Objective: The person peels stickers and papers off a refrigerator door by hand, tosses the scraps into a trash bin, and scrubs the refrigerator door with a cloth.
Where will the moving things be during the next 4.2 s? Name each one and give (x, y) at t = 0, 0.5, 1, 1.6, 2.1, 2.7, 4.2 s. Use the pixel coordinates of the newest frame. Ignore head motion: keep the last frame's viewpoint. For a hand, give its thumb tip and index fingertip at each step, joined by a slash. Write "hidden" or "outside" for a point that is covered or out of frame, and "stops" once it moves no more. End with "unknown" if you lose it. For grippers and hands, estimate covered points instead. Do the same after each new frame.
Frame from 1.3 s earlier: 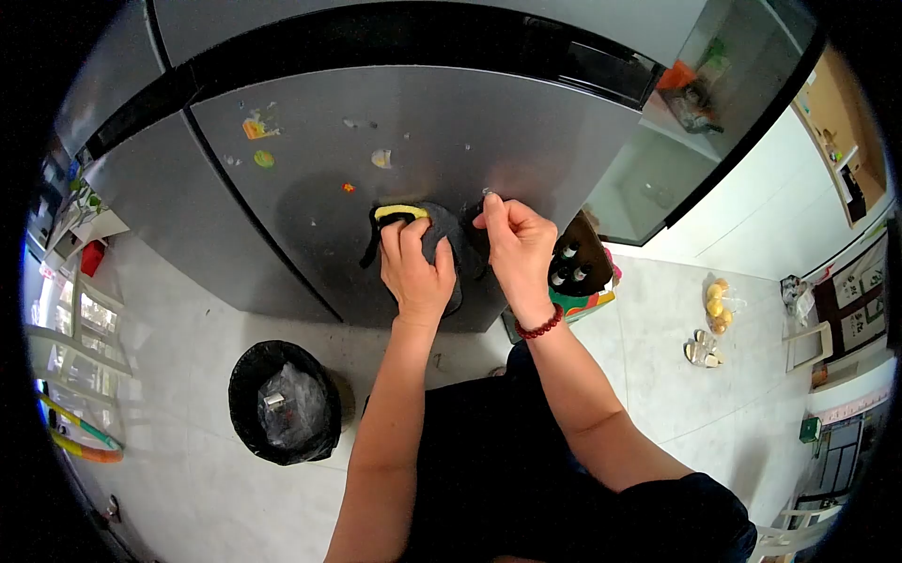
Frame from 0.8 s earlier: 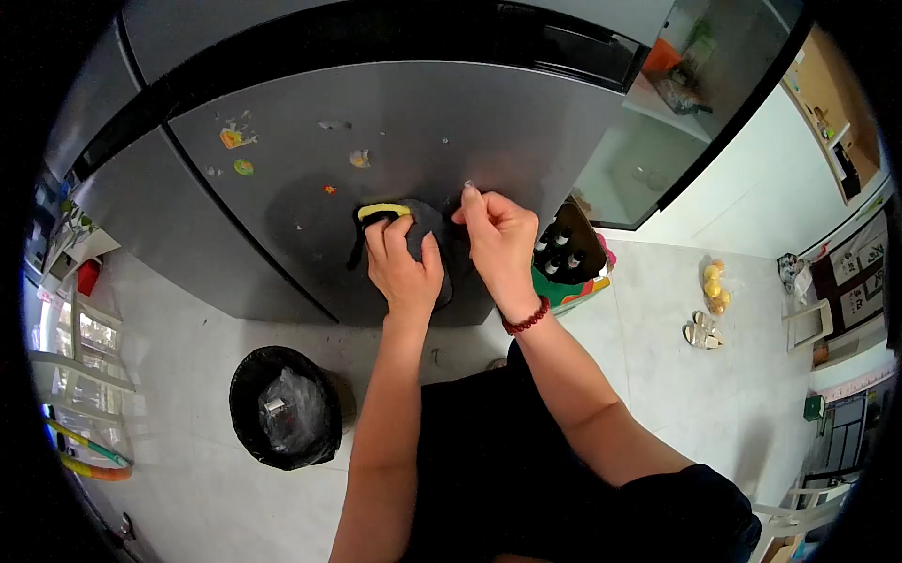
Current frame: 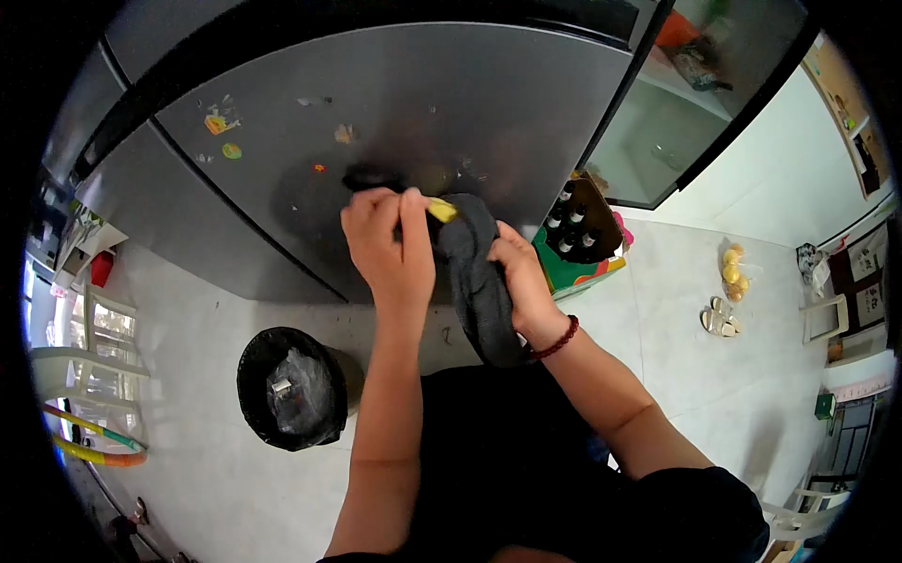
dark gray and yellow cloth: (474, 267) (488, 267) (485, 269) (484, 268) (490, 267) (490, 267) (440, 189)
left hand: (422, 198)/(424, 210) (454, 169)/(459, 198) (436, 164)/(450, 191) (442, 169)/(456, 196) (462, 169)/(470, 197) (463, 179)/(472, 194) (427, 203)/(423, 197)
right hand: (485, 247)/(468, 228) (507, 220)/(476, 225) (500, 222)/(476, 226) (497, 222)/(475, 226) (501, 219)/(478, 221) (509, 215)/(490, 210) (449, 211)/(448, 180)

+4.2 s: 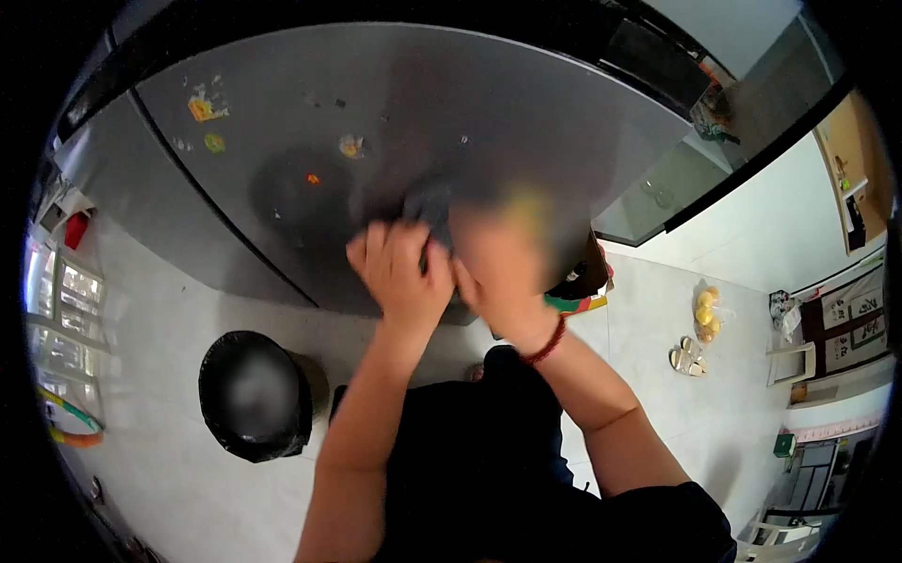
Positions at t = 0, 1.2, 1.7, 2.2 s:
dark gray and yellow cloth: (448, 222) (472, 315) stops
left hand: (432, 235)/(429, 228) (497, 206)/(499, 234) (486, 207)/(497, 237) (489, 197)/(499, 232)
right hand: (455, 249)/(460, 215) (459, 295)/(462, 267) (461, 297)/(464, 271) (459, 300)/(466, 274)

